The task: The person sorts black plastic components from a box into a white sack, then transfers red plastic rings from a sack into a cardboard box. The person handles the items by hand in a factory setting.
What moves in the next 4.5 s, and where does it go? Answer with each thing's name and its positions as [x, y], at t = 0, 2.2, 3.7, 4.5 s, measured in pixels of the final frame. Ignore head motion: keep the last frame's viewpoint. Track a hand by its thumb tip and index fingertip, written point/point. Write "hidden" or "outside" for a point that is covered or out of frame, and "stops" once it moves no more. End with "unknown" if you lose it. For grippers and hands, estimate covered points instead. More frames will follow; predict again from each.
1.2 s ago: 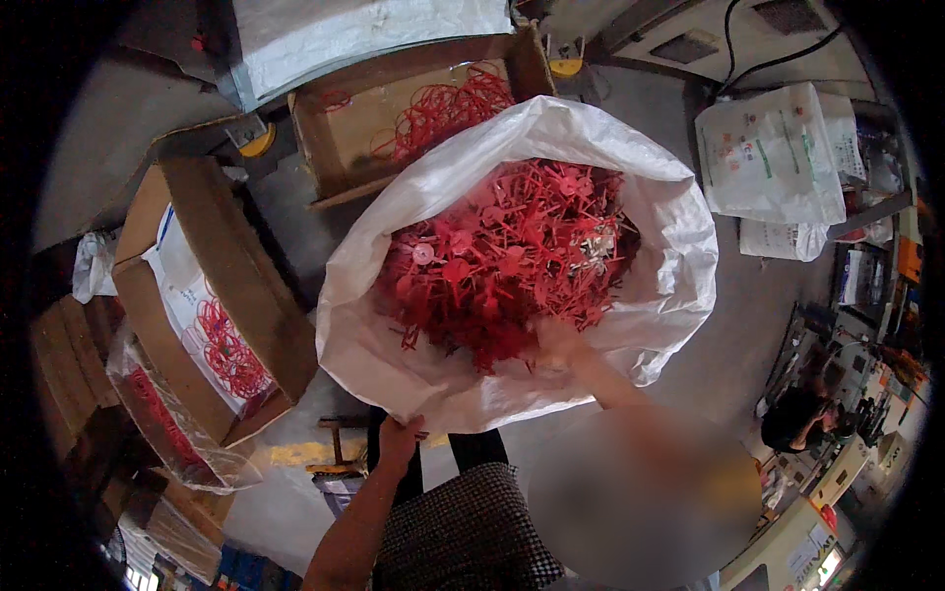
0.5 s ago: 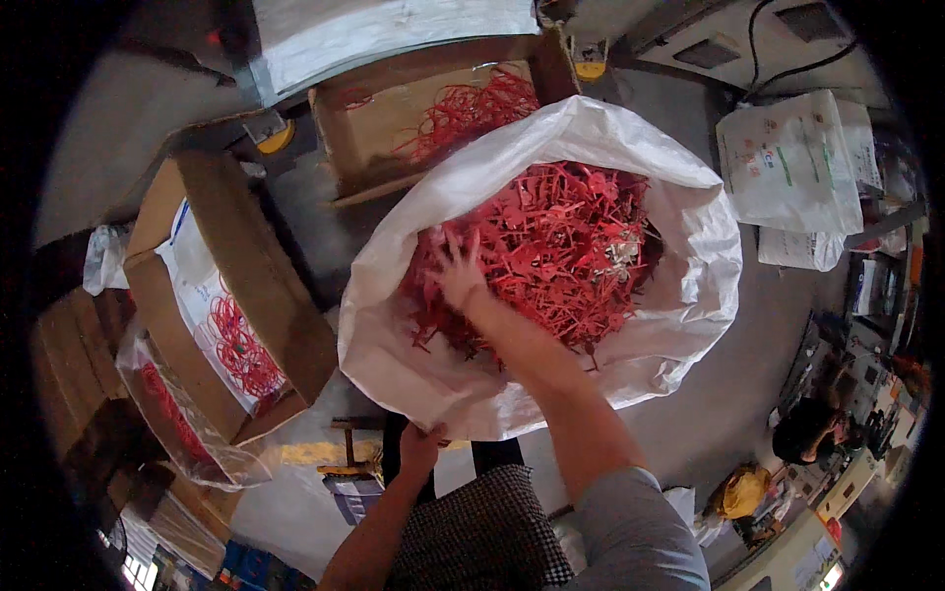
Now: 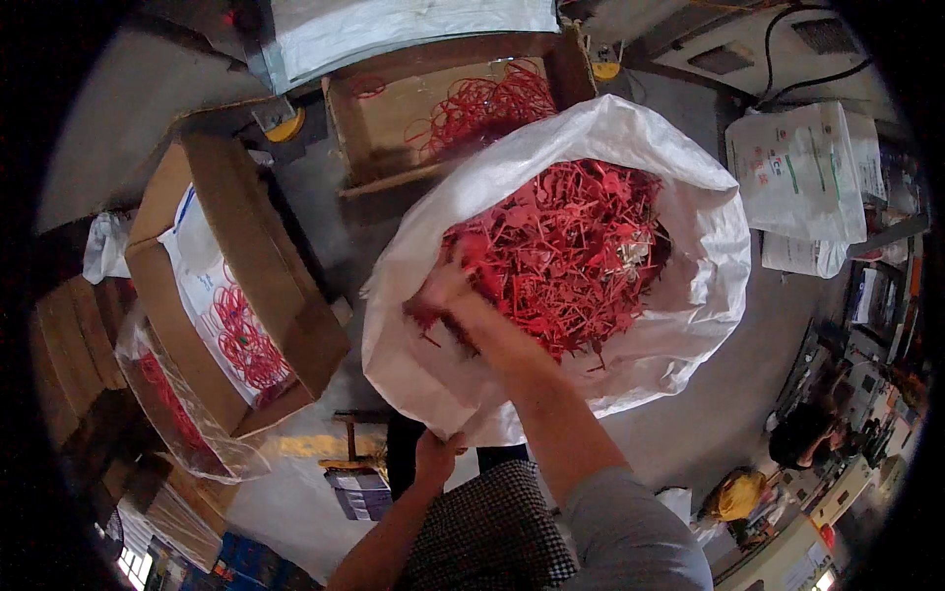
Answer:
left hand: [460, 434]/[454, 428] [358, 470]/[358, 466] [270, 365]/[256, 346] [276, 339]/[268, 326]
right hand: [420, 290]/[427, 259] [407, 362]/[408, 336] [286, 343]/[274, 318] [279, 339]/[268, 313]

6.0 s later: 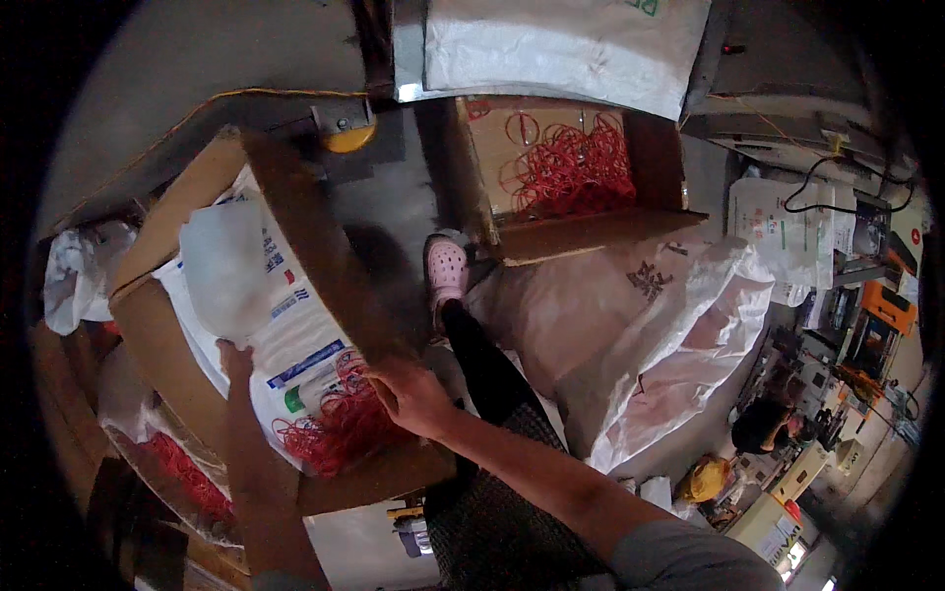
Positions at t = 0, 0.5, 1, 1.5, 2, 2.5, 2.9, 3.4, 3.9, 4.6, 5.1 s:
translucent white plastic scoop: [226, 273] [227, 438] [388, 477] [589, 299] [549, 188] [547, 169] [567, 144] [561, 158] [557, 172] [560, 194] [555, 223]
large bunch of red plastic rings: [573, 170] [573, 170] [573, 170] [573, 170] [573, 170] [573, 170] [607, 167] [584, 179] [558, 172] [547, 170] [540, 177]
left hand: [258, 336]/[242, 327] [281, 469]/[264, 459] [353, 511]/[334, 499] [505, 371]/[494, 346] [554, 233]/[545, 234] [542, 237]/[522, 213] [545, 204]/[533, 191] [491, 197]/[488, 197] [517, 212]/[514, 208] [524, 221]/[519, 214] [510, 288]/[498, 258]
right hand: [386, 378]/[380, 365] [459, 497]/[456, 491] [537, 521]/[538, 515] [648, 334]/[649, 321] [566, 153]/[565, 152] [488, 123]/[495, 120] [548, 146]/[551, 136] [613, 174]/[630, 173] [599, 137]/[619, 125] [556, 172]/[568, 157] [547, 174]/[580, 145]

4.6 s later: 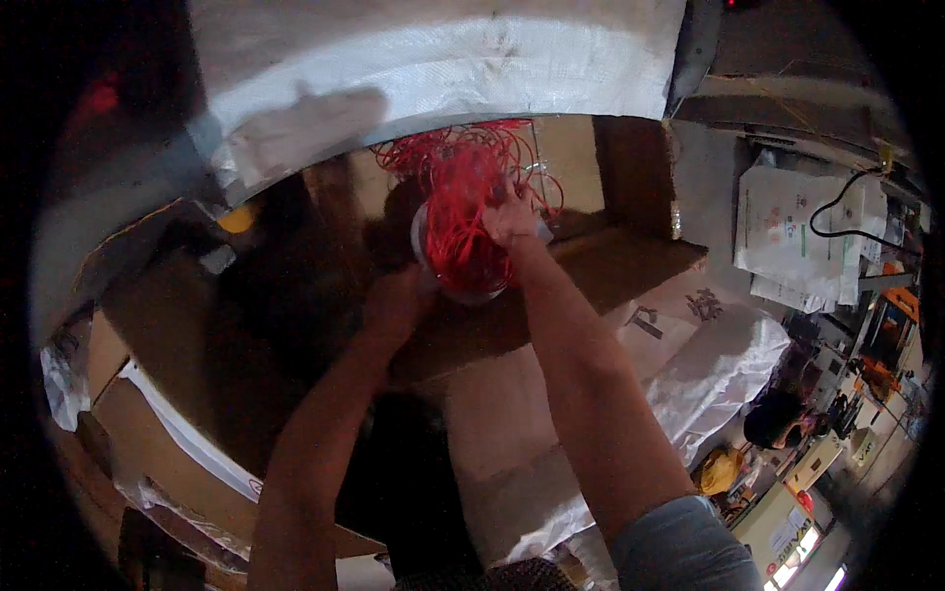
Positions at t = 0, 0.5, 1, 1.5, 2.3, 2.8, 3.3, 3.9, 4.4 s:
translucent white plastic scoop: [461, 259] [417, 326] [279, 517] [263, 487] [413, 302] [403, 254] [417, 251] [412, 266] [436, 251]
large bunch of red plastic rings: [465, 204] [424, 246] [258, 495] [229, 417] [192, 449] stops
small bunch of red plastic rings: hidden hidden [453, 141] [453, 141] [453, 141] [429, 156] [486, 162] [405, 182] [460, 173]
left hand: [429, 289]/[424, 280] [388, 413]/[368, 383] [321, 584]/[305, 578] [302, 536]/[298, 534] [377, 446]/[371, 435] [395, 357]/[378, 355] [415, 319]/[412, 324] [424, 333]/[406, 326] [433, 329]/[420, 319]
right hand: [472, 211]/[493, 181] [404, 271]/[458, 205] [223, 558]/[190, 520] [267, 520]/[244, 497] [492, 161]/[491, 151] [445, 146]/[452, 127] [469, 153]/[486, 141] [397, 192]/[408, 169] [470, 164]/[477, 145]

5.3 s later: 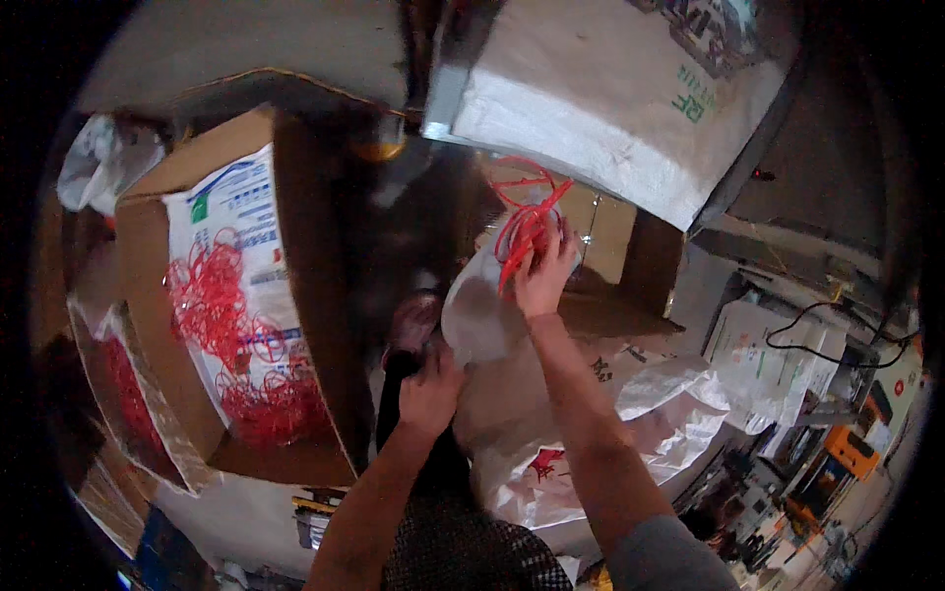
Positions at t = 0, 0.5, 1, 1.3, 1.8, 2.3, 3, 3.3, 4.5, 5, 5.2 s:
translucent white plastic scoop: [487, 303] [312, 409] [236, 418] [180, 289] [205, 309] [221, 167] [255, 247] stops
small bunch of red plastic rings: [527, 229] [275, 417] [262, 428] [262, 428] hidden hidden hidden hidden hidden hidden hidden
few red plastic rings: hidden [362, 233] [362, 233] [362, 233] [395, 223] [414, 219] [398, 213] [400, 246] [465, 322] [455, 455] [433, 531]
red plastic ring with spokes: hidden hidden hidden hidden hidden [604, 222] [604, 222] [604, 222] [620, 237] [587, 253] [578, 257]
left hand: [459, 371]/[445, 345] [323, 510]/[309, 505] [235, 502]/[216, 494] [163, 392]/[150, 373] [168, 398]/[160, 366] [146, 173]/[156, 136] [353, 371]/[338, 344] [410, 260]/[395, 233] [402, 358]/[400, 351] [412, 435]/[418, 426] [417, 481]/[422, 470]
right hand: [533, 248]/[552, 216] [296, 402]/[267, 379] [333, 424]/[317, 408] [364, 392]/[355, 380] [383, 356]/[380, 338] [399, 247]/[404, 235] [398, 218]/[399, 206] [429, 261]/[423, 246] [603, 249]/[611, 240] [585, 255]/[596, 246] [579, 262]/[583, 255]

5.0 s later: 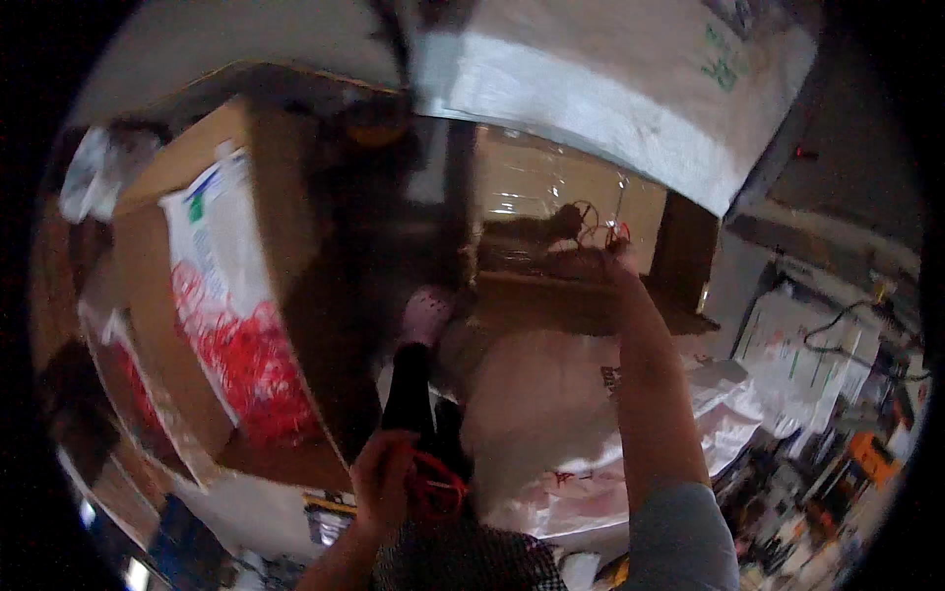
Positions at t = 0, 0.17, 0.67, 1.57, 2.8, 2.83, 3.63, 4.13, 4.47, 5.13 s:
few red plastic rings: [433, 485] [417, 552] outside [206, 417] hidden hidden hidden hidden hidden hidden
red plastic ring with spokes: [605, 241] [593, 247] outside [210, 407] [188, 509] [189, 509] hidden hidden hidden hidden
left hand: [402, 448]/[410, 439] [409, 496]/[414, 485] [317, 558]/[322, 534] [201, 415]/[205, 405] [170, 471]/[185, 477] [171, 473]/[185, 478] [174, 443]/[168, 425] [186, 440]/[177, 432] [189, 465]/[181, 455] [215, 453]/[206, 443]
right hand: [603, 243]/[615, 233] [594, 252]/[600, 244] [362, 585]/[352, 573] [253, 382]/[256, 370] [190, 465]/[194, 450] [191, 467]/[196, 452] [306, 458]/[307, 452] [297, 453]/[299, 447] [299, 447]/[300, 439] [348, 384]/[357, 370]

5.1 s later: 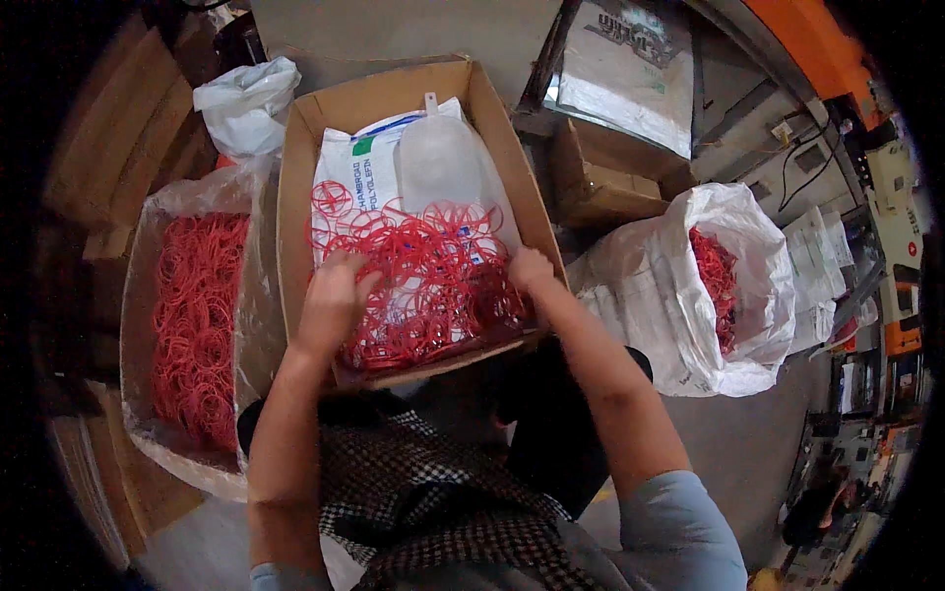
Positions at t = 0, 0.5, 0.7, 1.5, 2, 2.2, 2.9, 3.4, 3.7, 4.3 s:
red plastic ring with spokes: hidden hidden [402, 268] [421, 250] [416, 248] [393, 250] [398, 242] [399, 238] [403, 231] [408, 239]
left hand: [373, 277]/[363, 264] [406, 281]/[397, 272] [410, 279]/[401, 275] [398, 238]/[410, 260] [376, 232]/[389, 255] [370, 232]/[384, 257] [361, 225]/[378, 254] [349, 224]/[365, 255] [352, 224]/[372, 248] [380, 235]/[395, 249]
right hand: [514, 270]/[517, 265] [503, 292]/[508, 282] [511, 259]/[513, 254] [475, 218]/[447, 224] [479, 214]/[462, 214] [533, 210]/[550, 195] [545, 188]/[542, 190] [488, 191]/[453, 197] [449, 220]/[436, 211] [441, 233]/[437, 216]

